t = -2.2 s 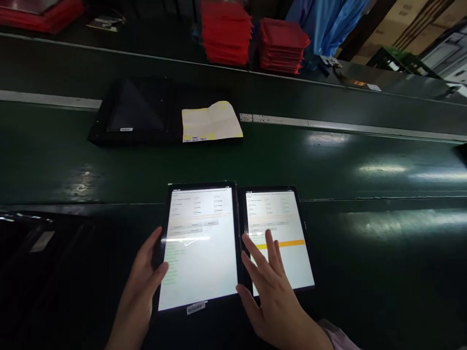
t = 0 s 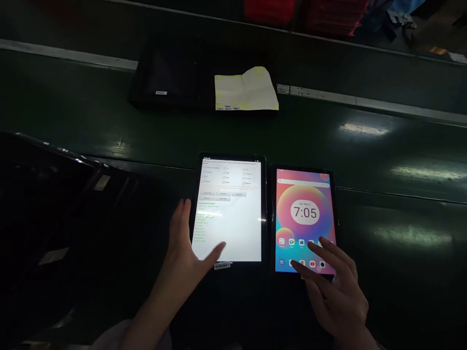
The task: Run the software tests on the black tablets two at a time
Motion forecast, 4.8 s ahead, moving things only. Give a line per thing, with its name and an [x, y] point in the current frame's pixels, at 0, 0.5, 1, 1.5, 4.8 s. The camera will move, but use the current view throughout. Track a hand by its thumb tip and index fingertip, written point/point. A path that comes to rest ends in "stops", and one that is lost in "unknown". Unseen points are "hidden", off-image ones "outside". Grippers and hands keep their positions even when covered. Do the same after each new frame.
left hand: [219, 236]/[184, 197] [202, 250]/[187, 209] [192, 221]/[186, 199] [196, 243]/[188, 204] [195, 223]/[189, 194]
right hand: [308, 270]/[289, 263] [310, 270]/[292, 264] [236, 282]/[225, 273] [275, 250]/[256, 240] [340, 218]/[323, 211]

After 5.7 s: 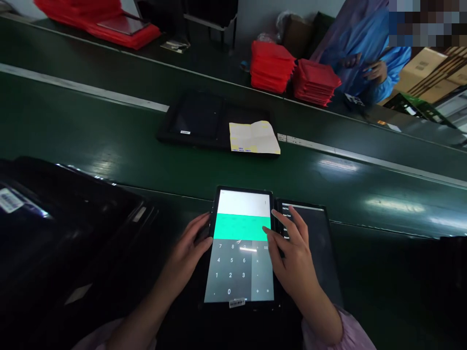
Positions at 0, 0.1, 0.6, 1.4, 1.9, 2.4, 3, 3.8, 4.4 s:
left hand: [213, 233]/[212, 216] [214, 233]/[211, 215] [222, 237]/[210, 213] [214, 234]/[211, 212] [211, 222]/[208, 205] [226, 208]/[218, 188] [223, 203]/[216, 191] [221, 207]/[216, 189] [221, 209]/[215, 189]
right hand: [269, 234]/[258, 229] [262, 236]/[252, 228] [244, 257]/[230, 249] [267, 235]/[255, 227] [313, 235]/[300, 224] [354, 237]/[335, 230] [356, 237]/[337, 231] [293, 265]/[282, 254] [334, 240]/[322, 236]

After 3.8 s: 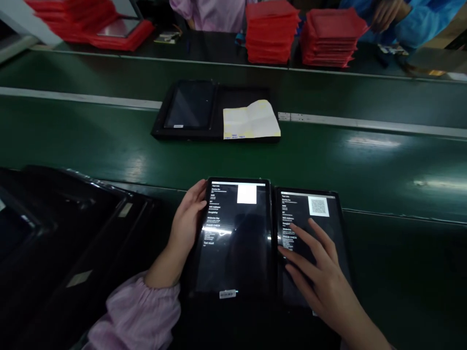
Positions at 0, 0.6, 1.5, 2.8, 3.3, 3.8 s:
left hand: [209, 199]/[205, 181] [210, 201]/[206, 181] [216, 190]/[210, 174] [213, 207]/[208, 181] [155, 300]/[170, 254] outside
right hand: [288, 262]/[277, 248] [342, 234]/[329, 229] [337, 225]/[322, 214] [339, 236]/[324, 223] unknown

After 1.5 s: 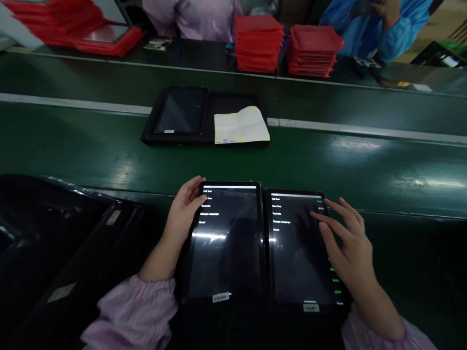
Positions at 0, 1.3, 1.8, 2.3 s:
left hand: [206, 193]/[201, 178] [204, 210]/[198, 184] [144, 307]/[160, 259] unknown
right hand: [321, 222]/[308, 212] [324, 232]/[310, 221] unknown

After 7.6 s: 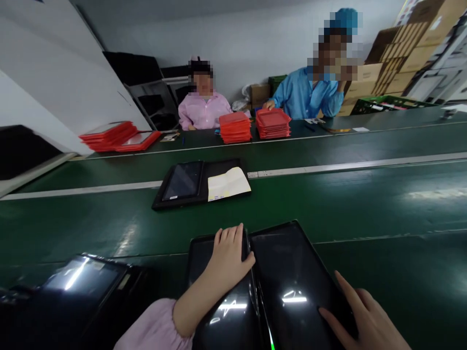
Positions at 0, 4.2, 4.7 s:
black tablet in plastic film: [221, 297] hidden [217, 312]

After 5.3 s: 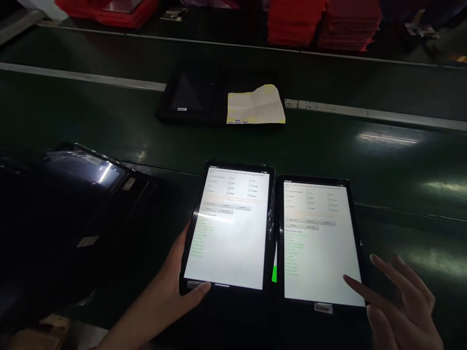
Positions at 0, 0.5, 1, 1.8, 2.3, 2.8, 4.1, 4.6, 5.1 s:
left hand: [208, 263]/[183, 219] [200, 249]/[184, 217] [193, 250]/[178, 220] [194, 260]/[187, 223] [196, 257]/[181, 221] [195, 254]/[177, 220] unknown
right hand: [371, 296]/[354, 277] [354, 310]/[325, 305] [343, 303]/[319, 300] [322, 304]/[301, 303] unknown

